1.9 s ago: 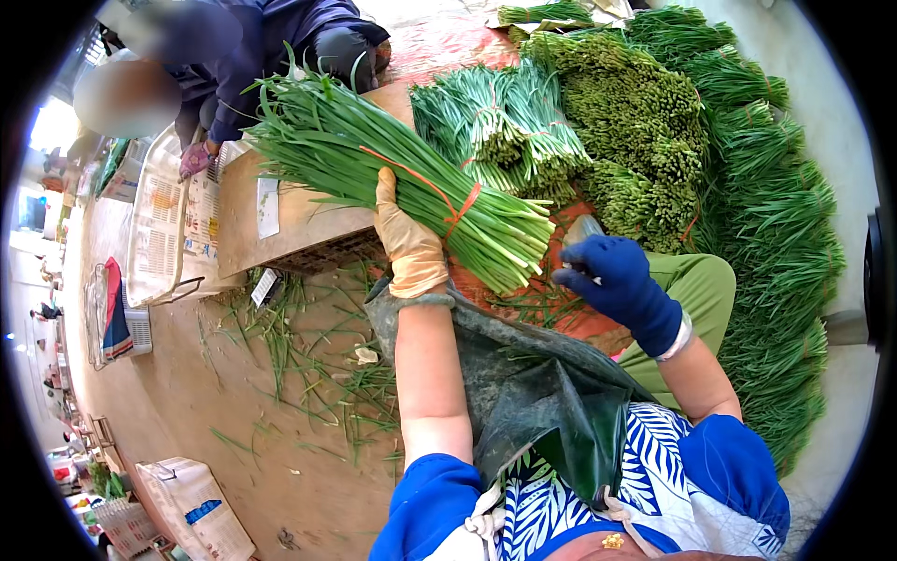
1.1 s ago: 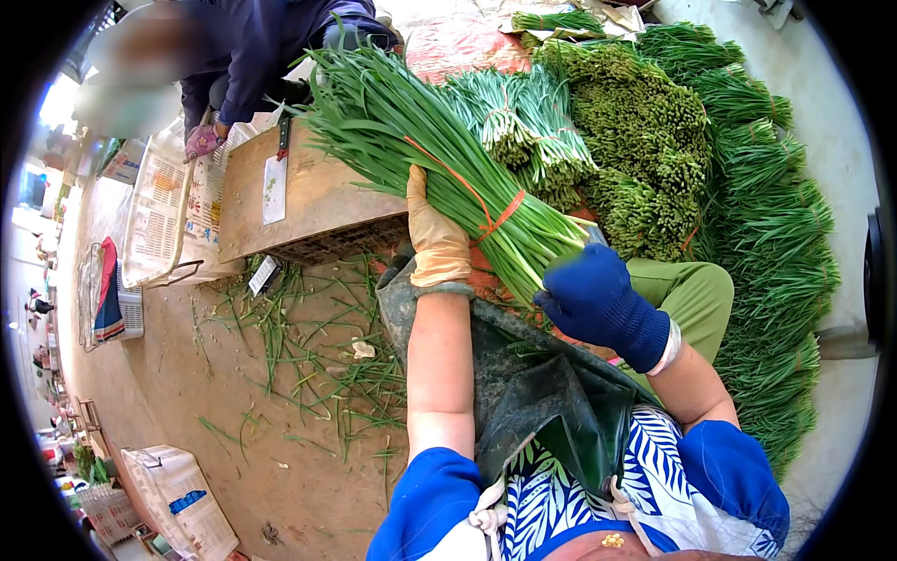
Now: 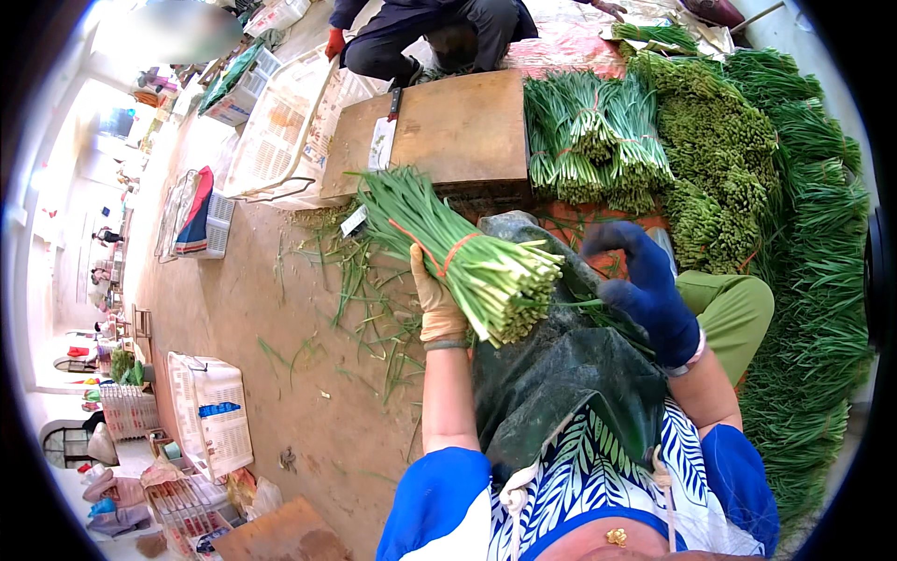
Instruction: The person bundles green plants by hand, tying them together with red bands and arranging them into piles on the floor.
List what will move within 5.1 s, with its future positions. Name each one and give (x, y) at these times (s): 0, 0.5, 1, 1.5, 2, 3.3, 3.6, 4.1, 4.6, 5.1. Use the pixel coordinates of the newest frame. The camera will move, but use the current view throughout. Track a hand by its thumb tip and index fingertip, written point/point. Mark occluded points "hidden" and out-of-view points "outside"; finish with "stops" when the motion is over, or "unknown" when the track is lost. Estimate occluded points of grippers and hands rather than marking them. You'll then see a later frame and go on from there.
bundle of green chives tied with a red band: (437, 241) (362, 245) (442, 268) (495, 230) (469, 265) (489, 267) (473, 263) (496, 267) (509, 270) (506, 267)
left hand: (410, 247)/(441, 226) (332, 259)/(354, 227) (408, 274)/(429, 267) (476, 263)/(473, 241) (439, 269)/(439, 255) (458, 273)/(449, 255) (457, 278)/(449, 256) (465, 280)/(460, 261) (476, 286)/(467, 266) (474, 281)/(467, 259)
right hand: (582, 314)/(582, 243) (631, 277)/(625, 263) (615, 298)/(612, 271) (521, 318)/(491, 301) (533, 307)/(519, 288) (537, 323)/(527, 295) (508, 309)/(494, 272) (586, 224)/(583, 200) (571, 191)/(555, 172) (579, 213)/(580, 194)

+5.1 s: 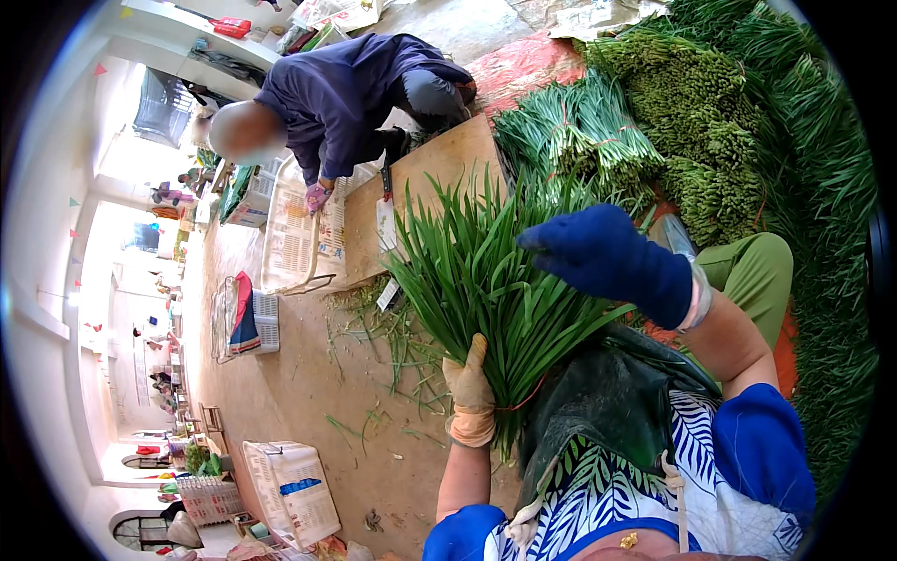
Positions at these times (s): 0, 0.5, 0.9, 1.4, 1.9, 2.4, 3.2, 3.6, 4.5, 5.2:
bundle of green chives tied with a red band: (507, 316) (507, 312) (506, 315) (507, 314) (507, 314) (510, 313) (525, 327) (533, 302) (491, 307) (498, 271)
left hand: (480, 336)/(471, 318) (481, 334)/(472, 316) (480, 334)/(472, 316) (483, 336)/(473, 317) (483, 334)/(475, 316) (485, 336)/(476, 316) (498, 327)/(495, 315) (509, 322)/(507, 310) (499, 377)/(449, 325) (508, 297)/(455, 263)
right hand: (537, 259)/(534, 240) (530, 266)/(524, 248) (519, 283)/(509, 252) (532, 265)/(534, 250) (538, 254)/(527, 243) (536, 272)/(536, 262) (487, 267)/(461, 248) (536, 273)/(526, 257) (540, 318)/(505, 288) (639, 293)/(628, 263)

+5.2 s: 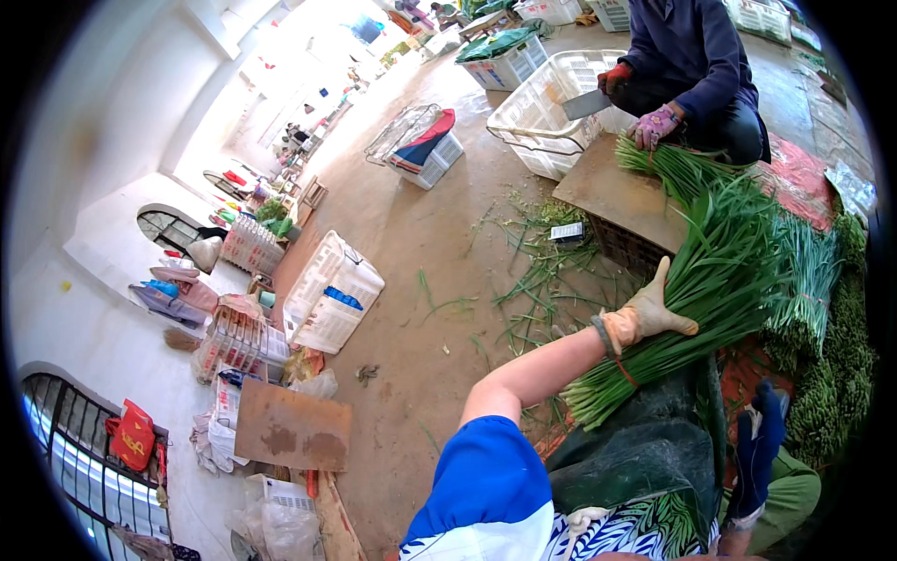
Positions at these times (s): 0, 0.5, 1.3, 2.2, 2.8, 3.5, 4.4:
bundle of green chives tied with a red band: (697, 302) (702, 285) (681, 317) (668, 319) (667, 325) stops
left hand: (689, 327)/(672, 264) (687, 301)/(691, 289) (668, 289)/(671, 275) (655, 276)/(658, 272) (667, 292)/(668, 280) (652, 288)/(656, 281) (663, 296)/(664, 286)
right hand: (747, 418)/(762, 390) (690, 361)/(691, 323) (747, 356)/(760, 334) (667, 469)/(672, 457) (688, 348)/(703, 313) (696, 372)/(701, 349) (696, 318)/(700, 309)

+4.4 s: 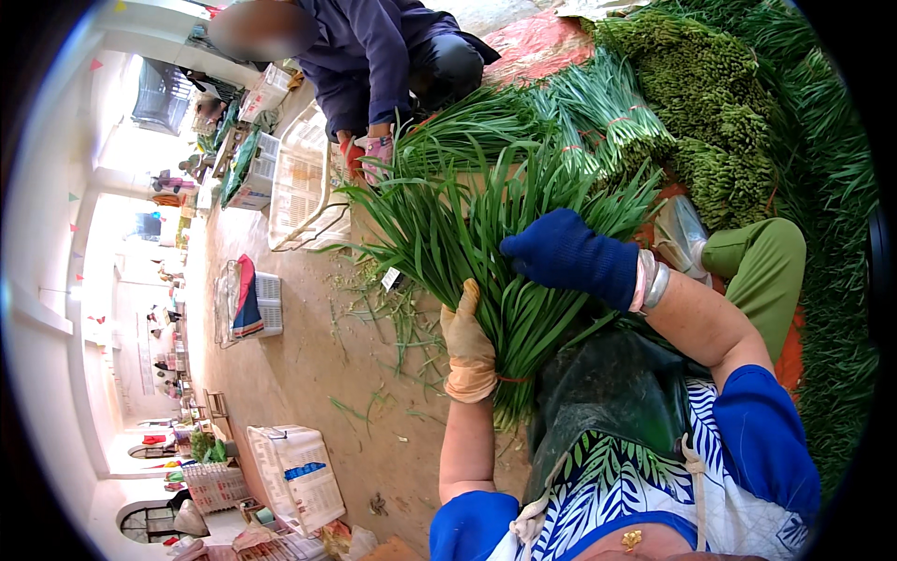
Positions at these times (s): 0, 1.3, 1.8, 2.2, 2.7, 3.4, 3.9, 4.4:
bundle of green chives tied with a red band: (505, 288) (535, 283) (491, 279) (509, 267) (500, 266) (509, 279) (515, 278) (523, 281)
left hand: (471, 280)/(468, 267) (518, 328)/(452, 264) (485, 358)/(488, 304) (497, 272)/(479, 245) (469, 263)/(475, 255) (474, 270)/(472, 257) (484, 273)/(477, 260) (497, 270)/(486, 259)
right hand: (517, 264)/(514, 253) (592, 266)/(574, 210) (666, 208)/(672, 168) (597, 326)/(580, 307) (529, 313)/(508, 302) (602, 231)/(586, 211) (569, 211)/(565, 200) (568, 247)/(563, 217)

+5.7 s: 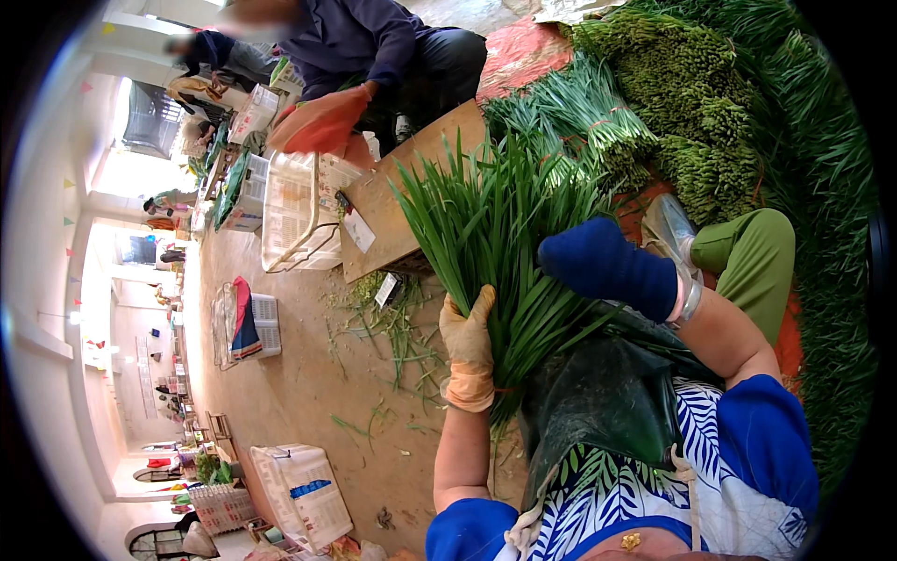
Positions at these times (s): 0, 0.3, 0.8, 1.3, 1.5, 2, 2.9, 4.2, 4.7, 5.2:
bundle of green chives tied with a red band: (512, 288) (508, 290) (496, 296) (511, 290) (514, 290) (523, 285) (508, 292) (523, 216) (540, 201) (543, 200)
left hand: (486, 288)/(476, 276) (486, 291)/(476, 277) (460, 293)/(456, 278) (474, 292)/(464, 280) (479, 292)/(470, 283) (501, 297)/(489, 287) (485, 306)/(478, 290) (480, 251)/(551, 215) (505, 233)/(568, 211) (513, 230)/(574, 216)
right hand: (552, 261)/(547, 250) (526, 275)/(504, 242) (588, 353)/(562, 345) (634, 326)/(628, 314) (631, 298)/(624, 276) (551, 257)/(572, 233) (572, 318)/(537, 321) (621, 352)/(621, 342) (652, 257)/(640, 230) (606, 298)/(597, 250)

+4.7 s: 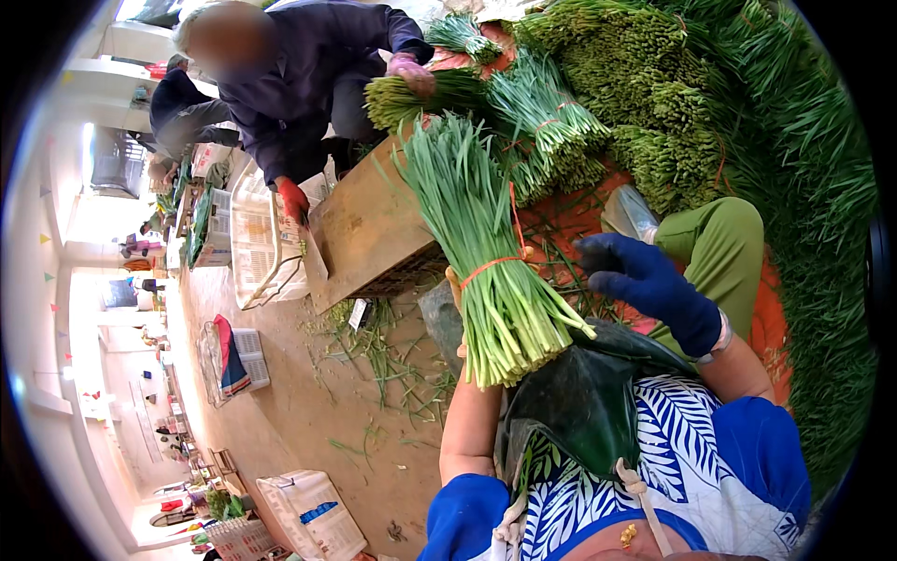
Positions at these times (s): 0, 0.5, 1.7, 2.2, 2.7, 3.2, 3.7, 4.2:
bundle of green chives tied with a red band: (476, 231) (480, 230) (475, 246) (475, 243) (476, 237) (464, 161) (484, 137) (487, 145)
left hand: (445, 268)/(508, 235) (455, 263)/(518, 236) (466, 277)/(518, 248) (464, 272)/(513, 244) (483, 265)/(524, 245) (459, 280)/(465, 217) (474, 253)/(480, 237) (488, 243)/(496, 226)
right hand: (594, 280)/(582, 250) (549, 326)/(534, 282) (554, 306)/(550, 298) (553, 320)/(557, 311) (608, 295)/(608, 231) (564, 222)/(542, 181) (503, 171)/(512, 142) (570, 175)/(561, 142)

